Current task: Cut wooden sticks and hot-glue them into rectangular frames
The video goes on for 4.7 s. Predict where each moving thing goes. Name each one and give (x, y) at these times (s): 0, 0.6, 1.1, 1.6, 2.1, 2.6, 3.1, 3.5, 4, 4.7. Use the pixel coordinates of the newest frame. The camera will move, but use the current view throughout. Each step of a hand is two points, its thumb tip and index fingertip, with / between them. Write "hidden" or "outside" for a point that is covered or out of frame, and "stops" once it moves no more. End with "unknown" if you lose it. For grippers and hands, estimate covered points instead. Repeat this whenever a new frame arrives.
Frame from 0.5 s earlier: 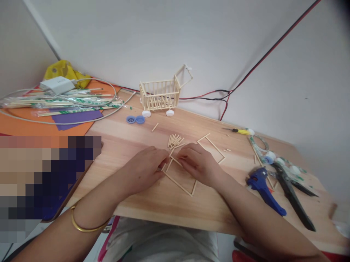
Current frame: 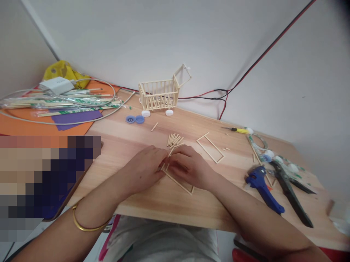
rectangular wooden stick frame with crossbar: (181, 175) (180, 175) (180, 174) (184, 175) (190, 174) (189, 175) (188, 176) (189, 177) (190, 176) (186, 177)
left hand: (161, 170)/(165, 168) (161, 168)/(165, 168) (160, 169)/(158, 171) (171, 164)/(172, 161) (184, 170)/(181, 165) (183, 167)/(178, 167) (182, 169)/(177, 169) (185, 169)/(182, 166) (186, 171)/(178, 172) (168, 146)/(163, 148)
right hand: (171, 166)/(167, 165) (170, 167)/(168, 166) (187, 171)/(188, 168) (196, 172)/(192, 169) (201, 172)/(195, 168) (201, 173)/(195, 169) (200, 173)/(194, 168) (201, 173)/(195, 169) (201, 172)/(197, 168) (195, 172)/(191, 170)

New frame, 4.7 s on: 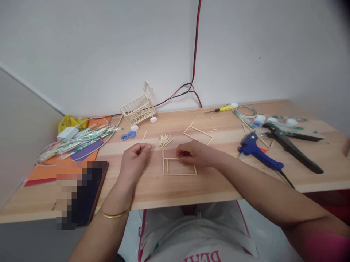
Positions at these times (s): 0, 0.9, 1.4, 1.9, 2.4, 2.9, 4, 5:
left hand: (151, 147)/(150, 150) (123, 141)/(129, 156) (135, 142)/(140, 143) (158, 139)/(157, 139) (154, 139)/(157, 140) (156, 137)/(158, 139) (156, 141)/(157, 142) (156, 134)/(159, 135)
right hand: (184, 160)/(181, 160) (189, 138)/(199, 148) (235, 161)/(230, 160) (226, 174)/(224, 177) (225, 170)/(223, 172) (226, 170)/(224, 172) (228, 170)/(225, 173) (206, 153)/(206, 154)

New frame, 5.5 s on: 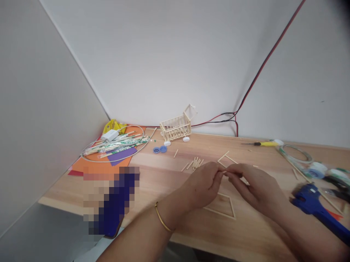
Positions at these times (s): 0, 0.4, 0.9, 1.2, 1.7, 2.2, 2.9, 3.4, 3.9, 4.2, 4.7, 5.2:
short wooden stick: (224, 172) (226, 172) (227, 173) (233, 177) (241, 182) (242, 186) (252, 172) (234, 181) (228, 170) (229, 177) (231, 185) (232, 188)
left hand: (223, 173)/(227, 175) (223, 176)/(217, 175) (224, 175)/(219, 179) (228, 176)/(227, 191) (230, 179)/(225, 190) (233, 188)/(230, 191) (206, 159)/(201, 174) (232, 184)/(227, 188) (222, 174)/(216, 181) (227, 181)/(217, 188) (234, 189)/(221, 193) (239, 193)/(222, 196)
right hand: (231, 176)/(226, 174) (232, 176)/(228, 173) (245, 170)/(245, 178) (228, 180)/(228, 180) (238, 186)/(235, 183) (242, 190)/(237, 188) (253, 171)/(249, 174) (237, 183)/(231, 178) (245, 176)/(240, 169) (237, 178)/(230, 171) (233, 181)/(237, 194) (237, 186)/(238, 195)

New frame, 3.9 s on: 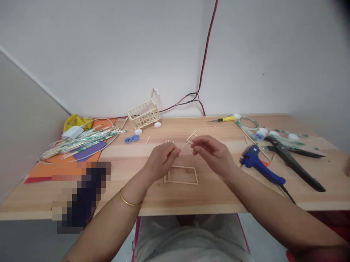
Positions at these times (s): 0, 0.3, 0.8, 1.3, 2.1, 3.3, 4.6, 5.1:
short wooden stick: (185, 146) (187, 152) (188, 158) (188, 160) (190, 160) (191, 160) (203, 147) (199, 151)
left hand: (179, 150)/(177, 158) (184, 155)/(178, 163) (186, 161)/(179, 167) (188, 162)/(178, 169) (184, 158)/(174, 166) (184, 159)/(179, 163) (154, 139)/(158, 151) (153, 140)/(154, 156)
right hand: (197, 148)/(194, 143) (193, 151)/(188, 147) (190, 155)/(195, 165) (192, 158)/(195, 165) (194, 161)/(194, 165) (194, 163)/(196, 165) (210, 152)/(206, 144) (202, 155)/(198, 150)

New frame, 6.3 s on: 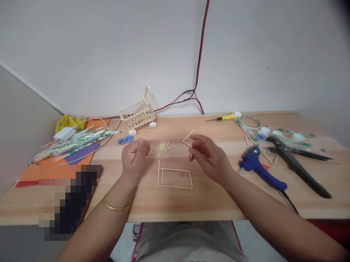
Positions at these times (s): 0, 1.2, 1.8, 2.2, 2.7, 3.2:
short wooden stick: (191, 151) (175, 157) (176, 156) (174, 161) (177, 160) (168, 175)
left hand: (142, 141)/(145, 157) (175, 163)/(173, 168) (175, 166)/(172, 171) (174, 168)/(170, 174) (170, 165)/(170, 166) (161, 167)/(163, 165)
right hand: (194, 152)/(191, 140) (179, 156)/(174, 152) (177, 156)/(178, 150) (176, 160)/(177, 156) (178, 161)/(183, 153) (172, 179)/(172, 178)

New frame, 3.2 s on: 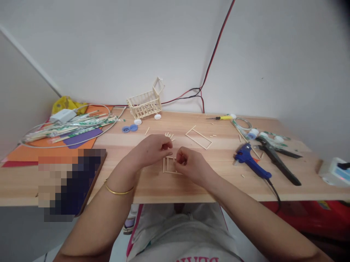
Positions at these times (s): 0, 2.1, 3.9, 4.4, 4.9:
short wooden stick: (176, 161) (180, 130) (188, 132) (189, 135) (188, 136)
blue hot glue gun: (250, 161) (311, 147) hidden (217, 143) (217, 145)
left hand: (170, 152)/(171, 151) (184, 129)/(182, 131) (192, 137)/(188, 138) stops
right hand: (179, 164)/(179, 163) (300, 148)/(293, 151) unknown

